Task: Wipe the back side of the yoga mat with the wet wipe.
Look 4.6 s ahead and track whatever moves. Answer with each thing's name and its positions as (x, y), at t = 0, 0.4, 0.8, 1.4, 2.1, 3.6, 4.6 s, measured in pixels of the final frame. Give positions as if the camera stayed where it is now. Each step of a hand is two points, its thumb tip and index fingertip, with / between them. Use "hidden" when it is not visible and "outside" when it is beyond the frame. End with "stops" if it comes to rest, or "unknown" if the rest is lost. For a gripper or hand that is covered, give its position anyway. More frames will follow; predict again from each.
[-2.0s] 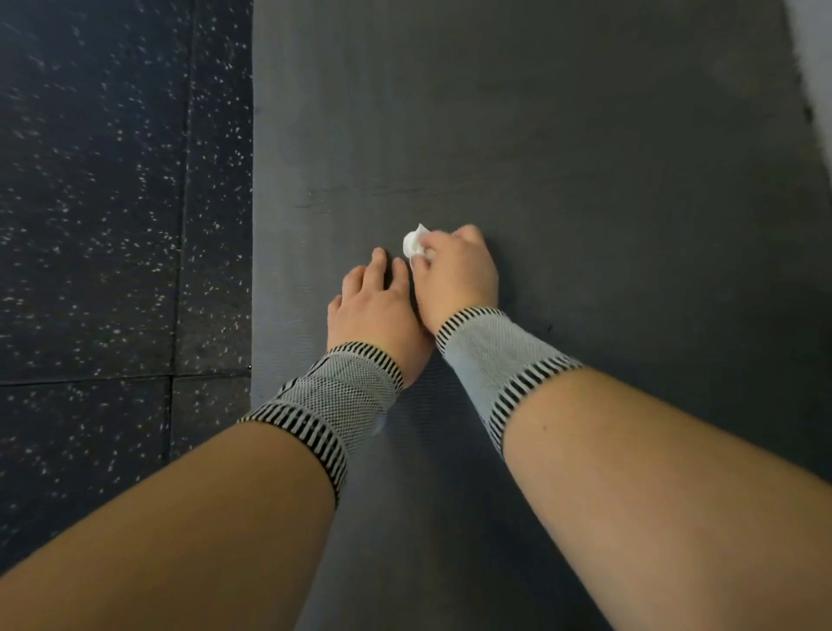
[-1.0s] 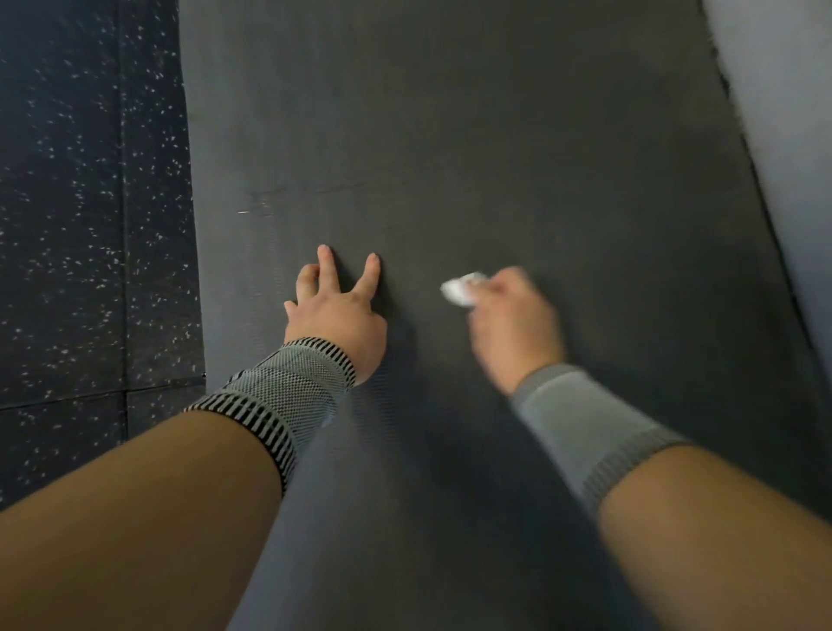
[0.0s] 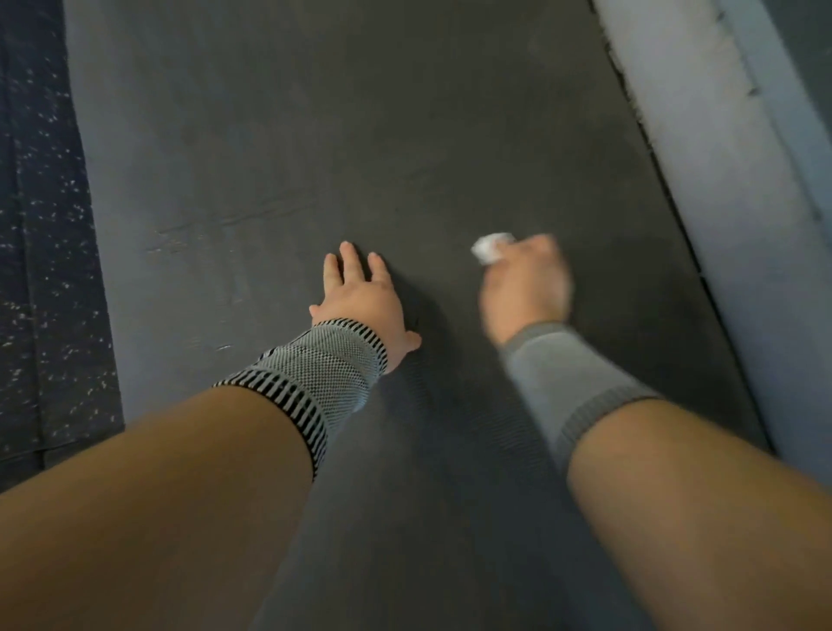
crumpled white wet wipe: (491, 247) (507, 213) (575, 225) (621, 174) (650, 294) (543, 165) (409, 198)
left hand: (417, 334)/(367, 247) (414, 337)/(362, 248) (498, 317)/(456, 213) (493, 320)/(467, 212) (495, 317)/(475, 212) (422, 268)/(375, 189) (397, 268)/(370, 186)
right hand: (497, 273)/(489, 270) (503, 229)/(507, 237) (567, 235)/(569, 245) (631, 181)/(630, 190) (647, 317)/(651, 299) (542, 188)/(538, 179) (422, 212)/(419, 199)

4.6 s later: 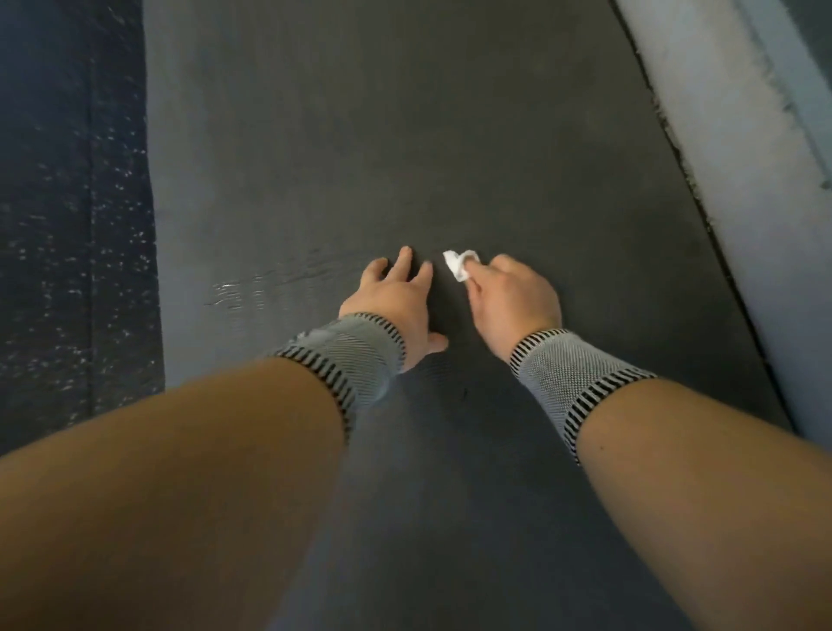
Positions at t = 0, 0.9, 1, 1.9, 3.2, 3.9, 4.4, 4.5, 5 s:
crumpled white wet wipe: (460, 264) (348, 271) (407, 256) (203, 308) (201, 259) (200, 231) (287, 239) (389, 208) (415, 236)
left hand: (445, 333)/(422, 249) (339, 358)/(286, 280) (338, 358)/(286, 279) (253, 381)/(210, 335) (224, 310)/(187, 266) (237, 306)/(210, 269) (235, 303)/(220, 265) (237, 304)/(220, 265) (343, 272)/(318, 226)
right hand: (473, 279)/(470, 265) (364, 282)/(365, 270) (411, 277)/(416, 262) (211, 314)/(208, 307) (213, 261)/(209, 250) (216, 240)/(197, 222) (309, 254)/(301, 236) (403, 227)/(404, 209) (430, 252)/(419, 237)

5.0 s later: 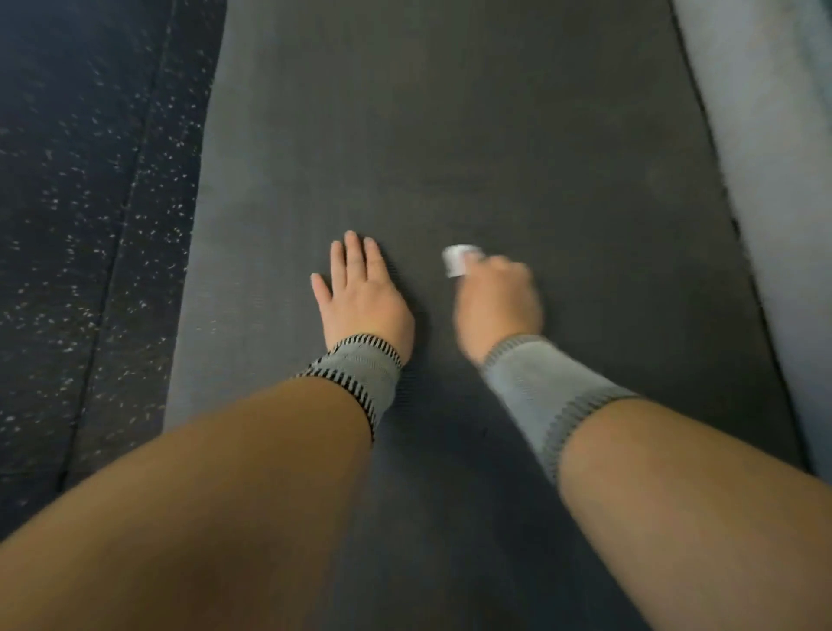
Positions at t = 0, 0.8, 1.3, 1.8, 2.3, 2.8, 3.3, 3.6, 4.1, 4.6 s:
crumpled white wet wipe: (459, 259) (460, 226) (444, 286) (667, 257) (633, 216) (618, 232) (722, 272) (706, 322) (684, 267) (546, 218)
left hand: (378, 282)/(361, 231) (396, 279)/(388, 239) (395, 277)/(391, 238) (515, 266)/(507, 227) (518, 266)/(510, 226) (519, 265)/(514, 227) (580, 301)/(599, 247) (583, 303)/(596, 250) (530, 259)/(538, 222) (511, 258)/(501, 220)
right hand: (472, 279)/(461, 261) (470, 252)/(465, 225) (464, 311)/(443, 283) (675, 282)/(670, 265) (640, 237)/(637, 215) (630, 260)/(628, 231) (703, 307)/(724, 274) (697, 352)/(714, 319) (684, 293)/(696, 269) (561, 238)/(554, 209)

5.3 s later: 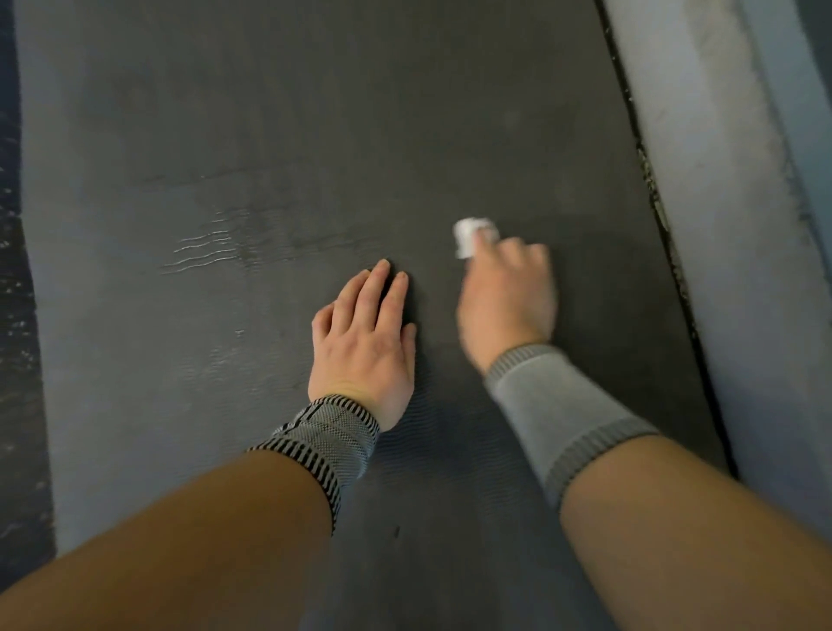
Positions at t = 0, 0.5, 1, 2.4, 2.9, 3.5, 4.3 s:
crumpled white wet wipe: (473, 237) (385, 283) (260, 295) (137, 338) (24, 319) outside (114, 274)
left hand: (407, 322)/(391, 274) (387, 283)/(391, 269) (265, 301)/(268, 297) (176, 367)/(173, 314) (94, 334)/(82, 309) (86, 311)/(79, 288) (107, 269)/(121, 264)
right hand: (483, 264)/(481, 230) (436, 282)/(430, 265) (390, 299)/(399, 252) (228, 342)/(236, 279) (208, 376)/(229, 318) stops

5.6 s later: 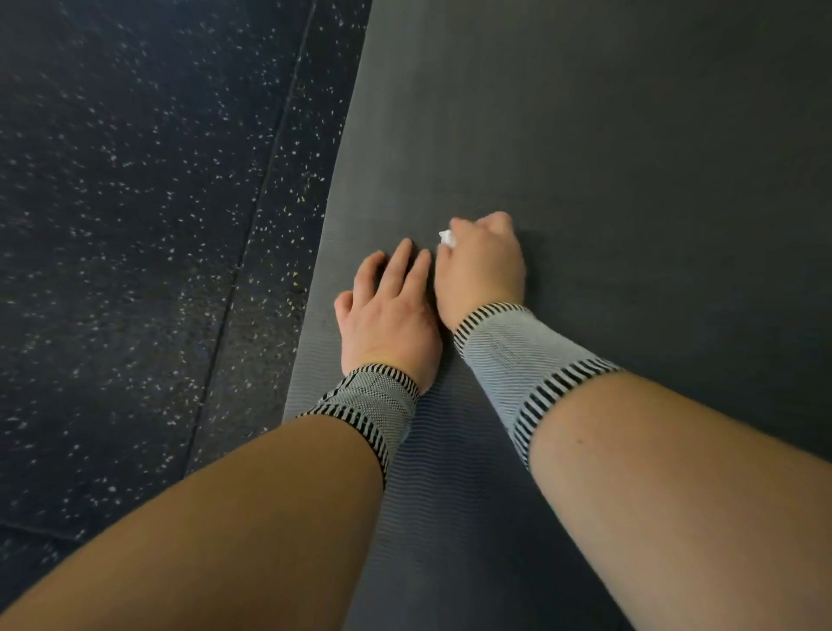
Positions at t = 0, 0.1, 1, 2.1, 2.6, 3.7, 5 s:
crumpled white wet wipe: (447, 239) (439, 241) (536, 272) (576, 277) (718, 292) outside outside
left hand: (433, 298)/(420, 245) (430, 298)/(421, 244) (427, 297)/(427, 249) (430, 289)/(426, 252) (578, 323)/(594, 269) (632, 320)/(638, 279) (735, 342)/(729, 291)
right hand: (448, 241)/(456, 222) (446, 251)/(447, 241) (551, 277)/(543, 259) (590, 307)/(572, 279) (708, 321)/(693, 297) (807, 326)/(803, 333) outside

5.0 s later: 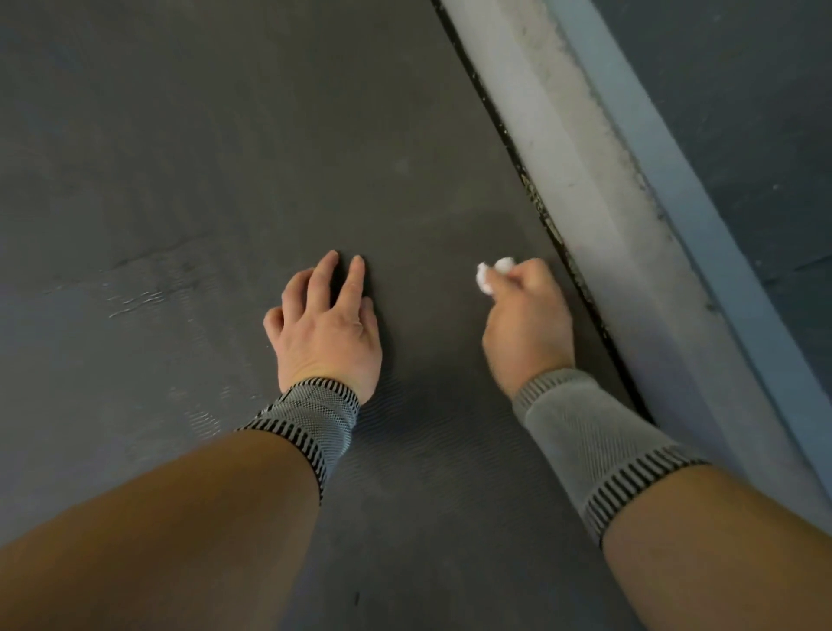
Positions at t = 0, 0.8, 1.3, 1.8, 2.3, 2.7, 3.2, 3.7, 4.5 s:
crumpled white wet wipe: (493, 275) (487, 209) (367, 232) (389, 230) (464, 183) (427, 179) (302, 217) (295, 215) (206, 257)
left hand: (363, 301)/(349, 257) (365, 300)/(353, 260) (362, 296)/(355, 255) (305, 301)/(290, 258) (306, 300)/(281, 252) (306, 299)/(279, 253) (304, 300)/(279, 255) (304, 299)/(277, 255) (152, 360)/(119, 321)
right hand: (482, 289)/(490, 293) (508, 223)/(500, 213) (369, 240)/(380, 249) (402, 248)/(395, 237) (476, 196)/(477, 188) (446, 186)/(448, 186) (304, 215)/(302, 214) (310, 219)/(299, 207) (214, 276)/(202, 254)

